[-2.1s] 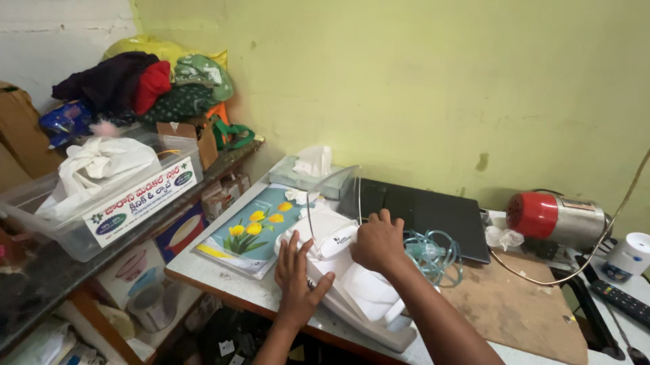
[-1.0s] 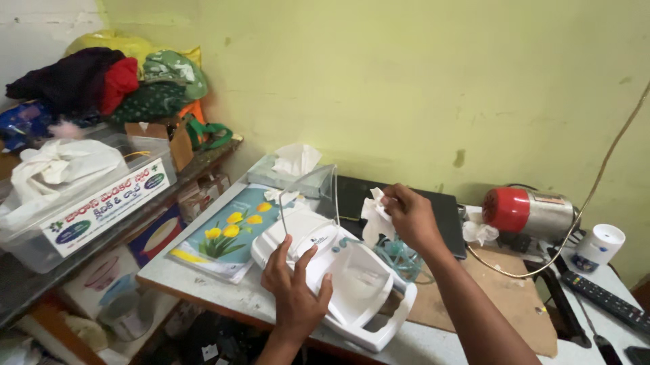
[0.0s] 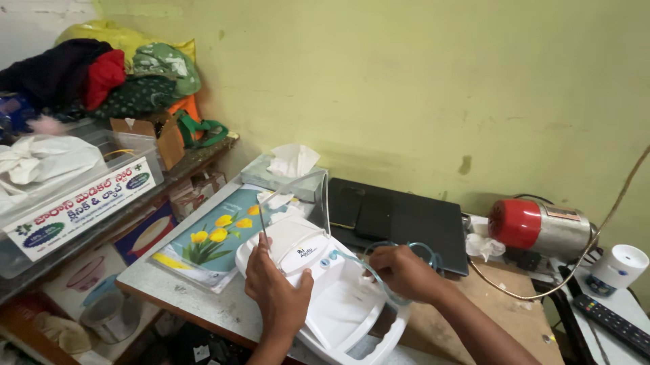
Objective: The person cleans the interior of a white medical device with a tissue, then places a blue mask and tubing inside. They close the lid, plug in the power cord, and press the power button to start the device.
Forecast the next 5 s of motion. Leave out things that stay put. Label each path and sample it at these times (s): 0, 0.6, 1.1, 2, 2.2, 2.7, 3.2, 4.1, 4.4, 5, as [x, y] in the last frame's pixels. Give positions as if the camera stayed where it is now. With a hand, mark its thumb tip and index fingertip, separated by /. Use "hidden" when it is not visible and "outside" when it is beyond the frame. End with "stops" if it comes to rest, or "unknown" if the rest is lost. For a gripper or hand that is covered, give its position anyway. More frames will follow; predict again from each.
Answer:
crumpled white tissue: [369, 274] [332, 251] [382, 244] [412, 240] [382, 272] [351, 288] [339, 265] [284, 291] [305, 310] [274, 294]
small flat white packet: hidden hidden hidden [342, 274] [248, 259] [217, 255] [218, 263] stops
left hand: [309, 275]/[260, 237] [305, 275]/[270, 242] [305, 282]/[270, 261] [334, 282]/[331, 269] [259, 261]/[257, 255] [223, 270]/[212, 254] [287, 275]/[278, 257] [270, 277]/[260, 251] [269, 279]/[258, 250] [256, 270]/[260, 249]
right hand: [378, 274]/[368, 272] [347, 261]/[333, 248] [393, 242]/[390, 232] [421, 247]/[418, 233] [396, 283]/[389, 271] [353, 295]/[354, 280] [341, 264]/[338, 261] [295, 293]/[288, 283] [309, 314]/[303, 304] [288, 296]/[278, 290]

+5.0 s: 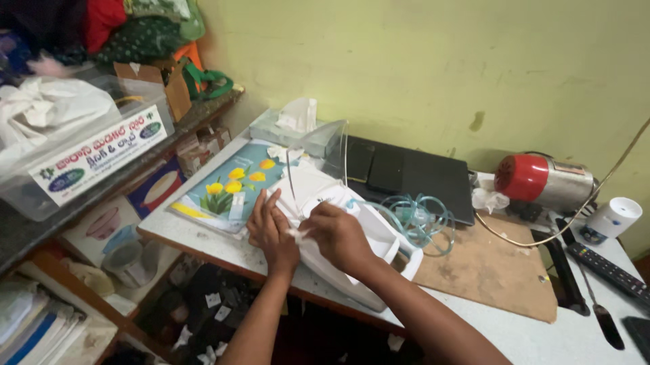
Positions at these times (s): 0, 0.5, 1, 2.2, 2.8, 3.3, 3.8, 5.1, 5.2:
crumpled white tissue: [298, 233] [314, 261] [395, 208] [392, 225] [391, 179] [352, 280] [360, 275] [354, 218] [357, 216]
left hand: [277, 212]/[279, 194] [280, 211]/[281, 192] [295, 213]/[280, 193] [293, 214]/[281, 193] [343, 256]/[337, 228] [331, 253]/[334, 222] [331, 256]/[344, 228] [318, 242]/[306, 212] [314, 237]/[282, 207]
right hand: [311, 236]/[302, 229] [340, 260]/[316, 260] [415, 208]/[404, 206] [400, 231]/[391, 229] [398, 176]/[399, 167] [343, 314]/[350, 275] [367, 294]/[367, 281] [364, 224]/[364, 208] [360, 225]/[362, 211]

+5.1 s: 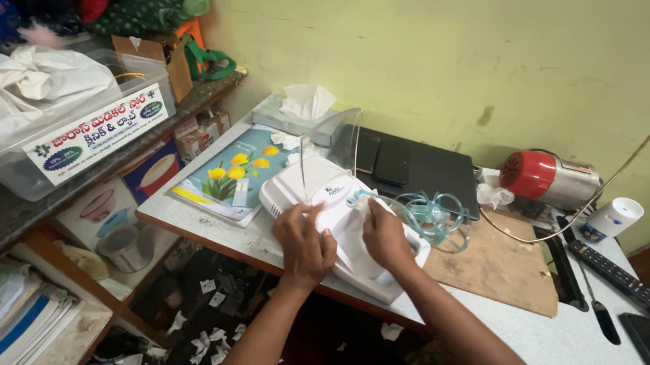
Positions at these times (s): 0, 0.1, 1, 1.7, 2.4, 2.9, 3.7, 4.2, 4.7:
crumpled white tissue: [362, 209] [364, 207] hidden hidden hidden [409, 195] [398, 213] [379, 215] [375, 195]
blue mask with coiled tubing: [432, 218] [432, 218] [432, 218] [432, 218] [432, 218] [432, 218] [448, 223] [450, 233] [442, 229]
left hand: [327, 231]/[317, 202] [324, 227]/[293, 195] [319, 223]/[304, 198] stops
right hand: [371, 215]/[371, 199] [367, 216]/[368, 202] [344, 227]/[340, 240] [335, 235]/[344, 249] [344, 257]/[341, 254] [381, 220]/[373, 212] [393, 218]/[384, 206] [375, 221]/[377, 206] [374, 229]/[371, 209]

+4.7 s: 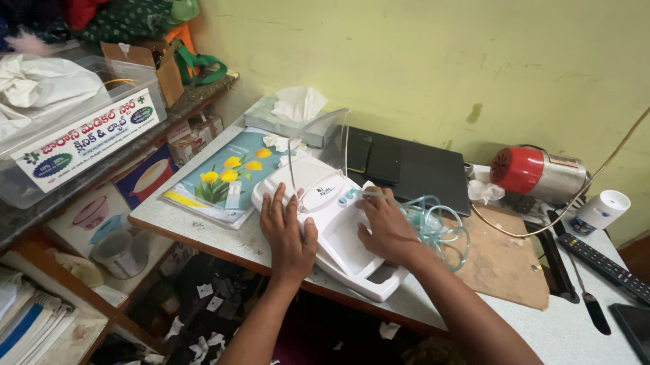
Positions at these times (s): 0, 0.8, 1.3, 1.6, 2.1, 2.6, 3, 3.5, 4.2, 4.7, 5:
crumpled white tissue: [366, 193] [358, 185] [352, 183] [365, 198] [360, 199] [362, 203] hidden hidden hidden [361, 260] [366, 232]
clear plastic nebulizer lid: [318, 149] [318, 149] [318, 149] [318, 149] [338, 166] [339, 167] [341, 162] [319, 149] stops
left hand: [310, 222]/[295, 196] [309, 223]/[294, 197] [308, 222]/[294, 196] [309, 223]/[295, 196] [307, 225]/[298, 197] [316, 209]/[301, 198] [312, 198]/[303, 200] [306, 198]/[296, 191] [305, 200]/[300, 197] [305, 201]/[280, 185] [354, 237]/[349, 213]
right hand: [365, 226]/[362, 207] [357, 193]/[358, 186] [356, 193]/[346, 186] [376, 215]/[362, 212] [366, 219]/[362, 218] [371, 225]/[367, 222] [359, 219]/[362, 221] [357, 221]/[355, 221] [331, 250]/[322, 245] [356, 249]/[351, 247] [371, 222]/[365, 223]

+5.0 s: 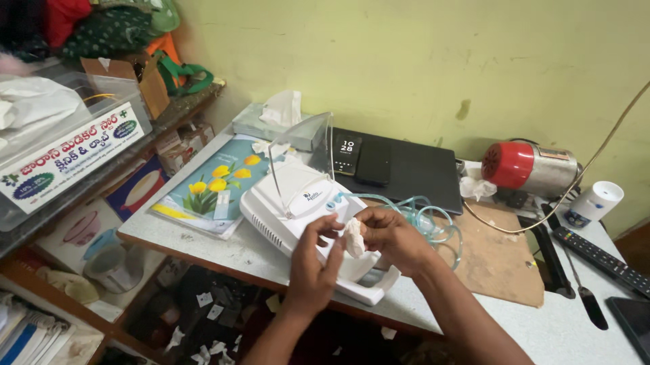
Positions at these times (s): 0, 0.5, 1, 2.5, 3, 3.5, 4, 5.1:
left hand: [340, 243]/[334, 219] [329, 246]/[315, 224] [346, 245]/[349, 231] [303, 234]/[274, 202] stops
right hand: [358, 226]/[353, 228] [374, 215]/[368, 214] [353, 238]/[355, 226] [376, 243]/[373, 240] [362, 258]/[359, 255] [363, 239]/[355, 238] [338, 236]/[335, 230] [338, 235]/[337, 237]

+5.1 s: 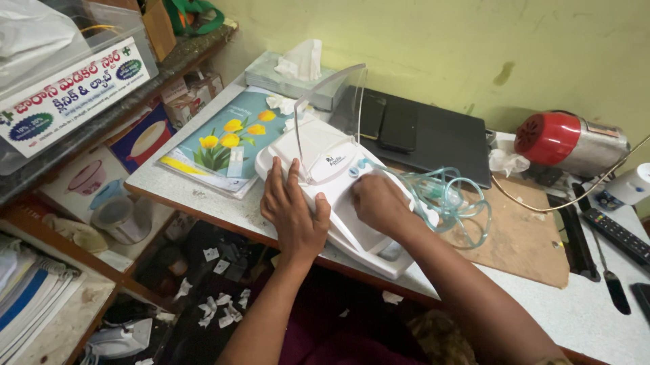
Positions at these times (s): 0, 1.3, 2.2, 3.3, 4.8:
right hand: [358, 202]/[356, 205] [366, 207]/[352, 204] [378, 216]/[371, 209] [377, 184]/[373, 179] [347, 214]/[335, 216]

